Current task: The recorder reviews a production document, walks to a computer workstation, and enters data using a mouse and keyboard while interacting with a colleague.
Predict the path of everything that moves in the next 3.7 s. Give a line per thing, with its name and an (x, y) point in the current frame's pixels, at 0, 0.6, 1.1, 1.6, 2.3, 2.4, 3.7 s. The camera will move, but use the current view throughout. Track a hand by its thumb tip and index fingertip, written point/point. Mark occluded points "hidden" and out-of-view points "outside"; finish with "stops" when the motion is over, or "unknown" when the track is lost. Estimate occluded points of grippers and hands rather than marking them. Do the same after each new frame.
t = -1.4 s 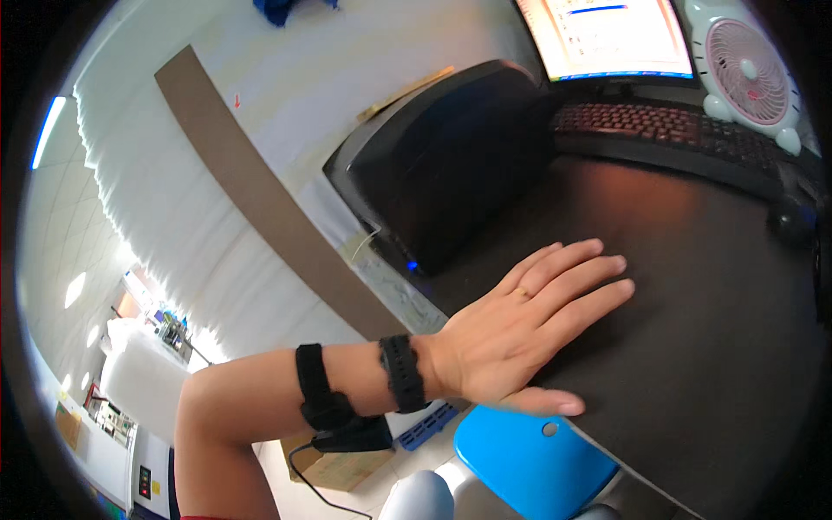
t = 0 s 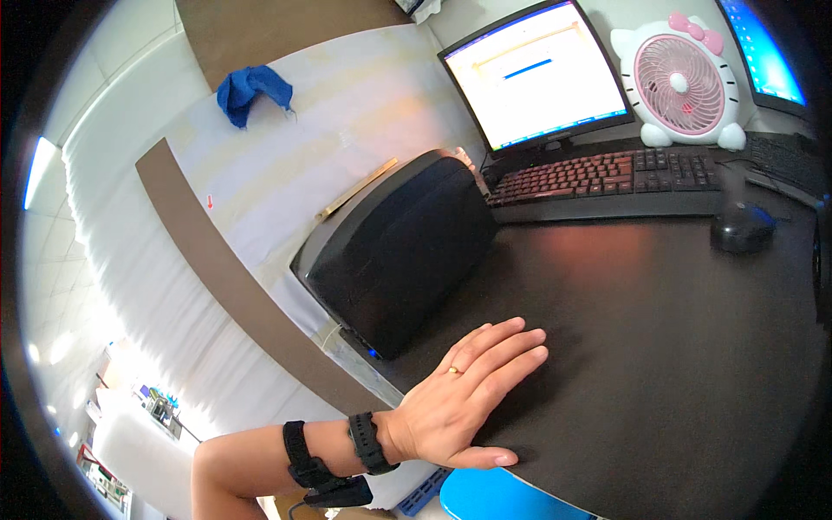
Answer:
left hand: (517, 461)/(538, 347) (532, 458)/(548, 351) (537, 476)/(560, 386) unknown
right hand: (721, 351)/(720, 354) (727, 360)/(725, 365) (693, 507)/(689, 512) outside (228, 512)/(235, 518) (226, 511)/(233, 517) (201, 428)/(206, 430)

